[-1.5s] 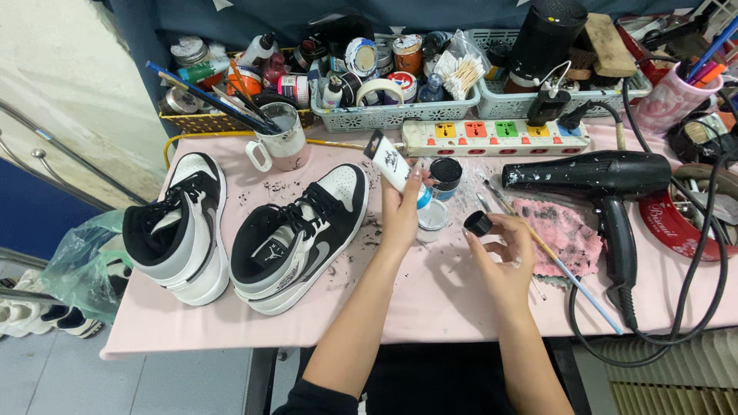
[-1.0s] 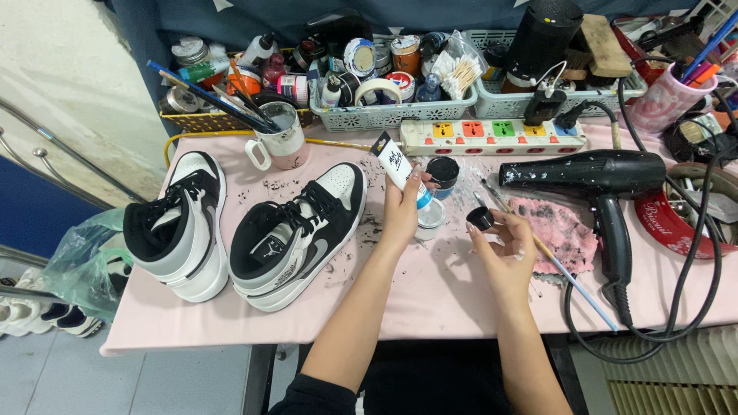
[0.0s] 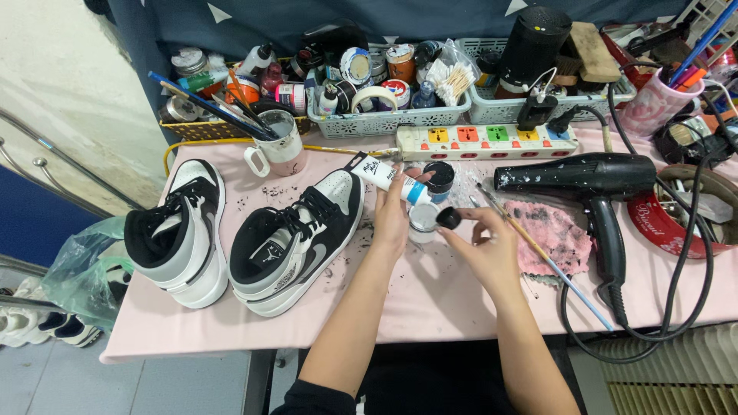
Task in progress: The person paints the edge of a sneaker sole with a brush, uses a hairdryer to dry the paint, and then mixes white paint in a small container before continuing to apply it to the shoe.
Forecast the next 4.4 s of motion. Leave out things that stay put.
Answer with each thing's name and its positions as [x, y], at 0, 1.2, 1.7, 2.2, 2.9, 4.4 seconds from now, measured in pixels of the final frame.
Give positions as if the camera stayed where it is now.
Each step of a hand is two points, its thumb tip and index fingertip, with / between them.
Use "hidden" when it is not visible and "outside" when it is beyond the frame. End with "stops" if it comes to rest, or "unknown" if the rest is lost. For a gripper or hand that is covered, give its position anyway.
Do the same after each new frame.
white acrylic paint tube: [387, 178] [375, 190] [373, 176] [403, 106] [410, 66] [397, 83]
black tube cap: [449, 218] [425, 211] [430, 199] hidden hidden hidden
small jar of white paint: [424, 221] [424, 221] [424, 221] [424, 221] [424, 221] [415, 208]
thin metal stirring tool: [476, 205] [476, 205] [476, 205] [476, 205] [476, 205] [498, 210]
left hand: [399, 176]/[403, 164] [381, 185]/[400, 174] [391, 176]/[394, 157] [420, 122]/[402, 97] [414, 153]/[393, 121] [423, 228]/[409, 189]
right hand: [443, 234]/[459, 215] [429, 250]/[427, 215] [432, 220]/[433, 181] [440, 117]/[437, 81] [416, 77]/[419, 57] [508, 239]/[518, 235]

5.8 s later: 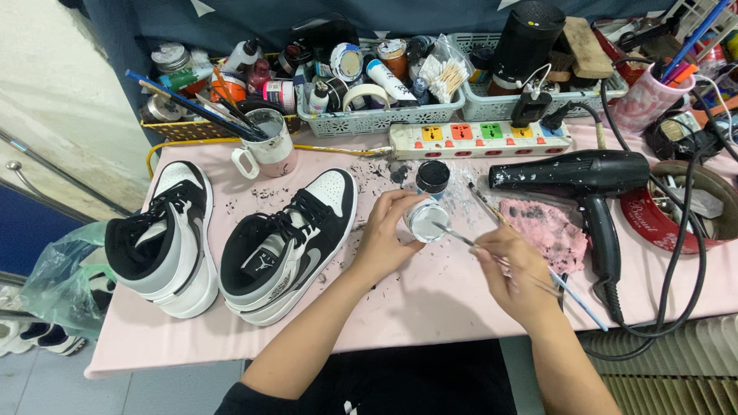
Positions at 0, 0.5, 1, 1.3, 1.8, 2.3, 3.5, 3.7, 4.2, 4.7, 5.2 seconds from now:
small jar of white paint: [426, 221] [427, 221] [425, 221] [427, 221] [426, 220] [428, 223] [426, 218] [429, 220] [427, 218] [429, 218] [422, 200]
thin metal stirring tool: [484, 251] [474, 254] [478, 253] [480, 246] [480, 243] [484, 244] [468, 262] [470, 250] [480, 260] [471, 263] [465, 204]
left hand: [425, 245]/[425, 200] [423, 244]/[424, 199] [423, 244]/[424, 199] [424, 244]/[424, 199] [424, 243]/[423, 199] [425, 244]/[424, 200] [423, 240]/[422, 197] [424, 242]/[423, 197] [422, 241]/[423, 197] [422, 240]/[424, 198] [422, 223]/[410, 176]
right hand: [478, 251]/[492, 249] [456, 250]/[465, 248] [456, 245]/[464, 244] [457, 235]/[469, 242] [458, 238]/[466, 238] [461, 237]/[473, 239] [450, 253]/[464, 255] [458, 245]/[468, 243] [464, 244]/[472, 248] [457, 251]/[471, 256] [462, 196]/[475, 199]

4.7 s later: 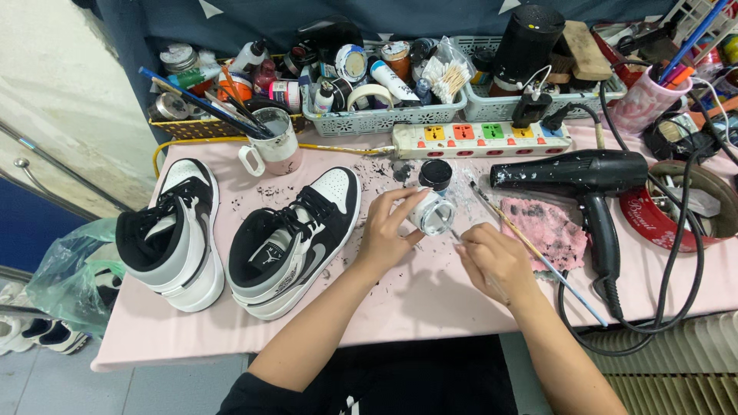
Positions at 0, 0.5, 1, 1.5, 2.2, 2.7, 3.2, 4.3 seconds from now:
small jar of white paint: [431, 213] [425, 196] [313, 119] [313, 145] [287, 141] stops
thin metal stirring tool: [473, 256] [465, 197] [301, 83] [282, 100] [280, 119] [251, 108] stops
long blue paintbrush: [199, 101] [199, 101] [199, 101] [199, 101] [199, 101] [220, 70] [225, 72] [232, 79]
black paintbrush with tan tip: [231, 111] [231, 111] [231, 111] [231, 111] [231, 111] [228, 81] [226, 84] [225, 71]
left hand: [424, 235]/[426, 194] [424, 219]/[412, 172] [316, 153]/[302, 106] [307, 170]/[296, 123] [227, 132]/[197, 134] [242, 107]/[213, 82] [242, 108]/[221, 87] [216, 72]/[203, 71]
right hand: [459, 245]/[473, 250] [464, 192]/[476, 194] [322, 98]/[332, 84] [310, 122]/[315, 115] [300, 128]/[306, 115] [292, 109]/[290, 93] [258, 106]/[254, 92] [248, 109]/[248, 79]

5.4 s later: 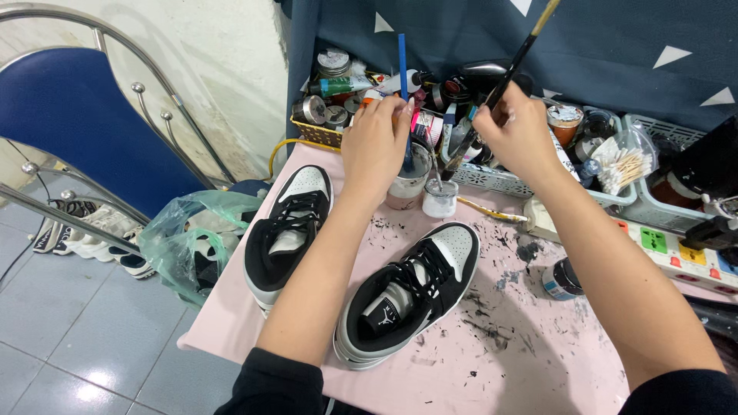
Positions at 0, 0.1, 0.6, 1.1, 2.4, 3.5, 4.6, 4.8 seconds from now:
small jar of white paint: [439, 198] [439, 198] [439, 198] [441, 201] [544, 217] [562, 370] [541, 353] [540, 352]
thin metal stirring tool: [436, 168] [436, 168] [436, 168] [438, 176] [698, 244] outside outside outside
black paintbrush with tan tip: [499, 90] [503, 88] [435, 103] [378, 116] stops
left hand: [409, 109]/[402, 107] [406, 110]/[400, 105] [406, 103]/[387, 68] [430, 213]/[423, 204] [525, 247]/[538, 185] [550, 391]/[551, 339] [531, 372]/[530, 327] [531, 373]/[530, 326]
right hand: [480, 109]/[486, 99] [488, 98]/[494, 92] [426, 142]/[431, 122] [431, 140]/[441, 133] [654, 227]/[666, 226] outside outside outside

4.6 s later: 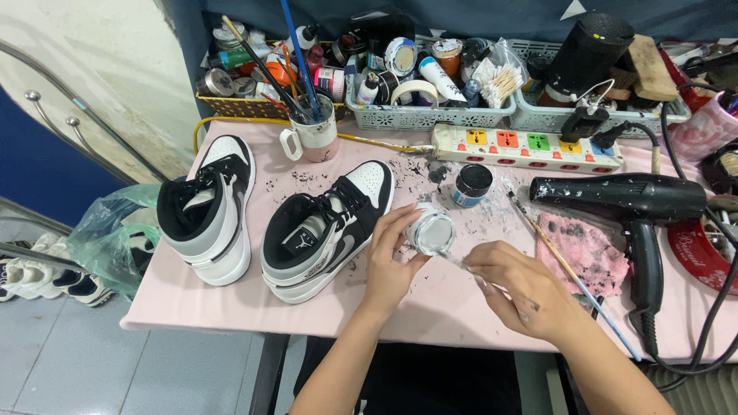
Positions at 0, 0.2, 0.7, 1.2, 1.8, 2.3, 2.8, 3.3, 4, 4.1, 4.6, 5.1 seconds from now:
thin metal stirring tool: [489, 280] [496, 270] [487, 259] [492, 257] [480, 259] [485, 259] [476, 256] [483, 272] [480, 283] [480, 274] [483, 271] [472, 268]
right hand: [479, 283]/[481, 271] [485, 265]/[492, 257] [485, 265]/[491, 255] [489, 256]/[493, 247] [482, 272]/[489, 261] [480, 264]/[485, 256] [484, 270]/[487, 259] [477, 277]/[480, 266] [472, 287]/[477, 276] [472, 279]/[481, 274] [477, 272]/[484, 263] [473, 269]/[477, 267]

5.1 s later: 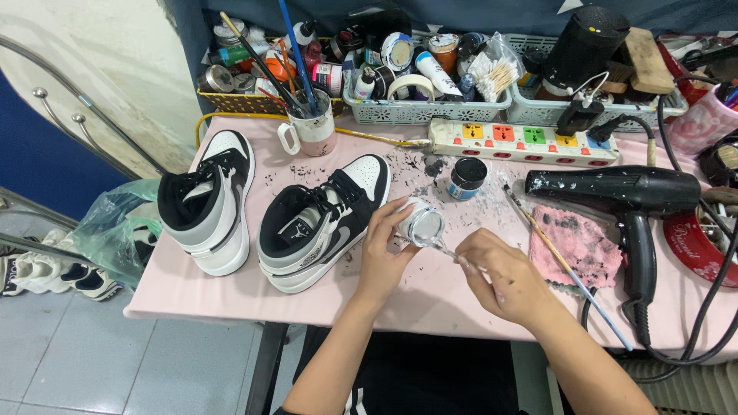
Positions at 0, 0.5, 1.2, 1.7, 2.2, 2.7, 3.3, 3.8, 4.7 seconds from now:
thin metal stirring tool: [464, 261] [482, 243] [471, 252] [468, 259] [464, 265] [472, 252] [474, 255] [473, 262] [476, 263]
right hand: [465, 261]/[467, 258] [470, 236]/[479, 235] [469, 260]/[473, 252] [464, 267]/[465, 255] [460, 269]/[467, 261] [472, 256]/[479, 249] [475, 266]/[479, 255] [480, 267]/[484, 260] [476, 266]/[477, 255]

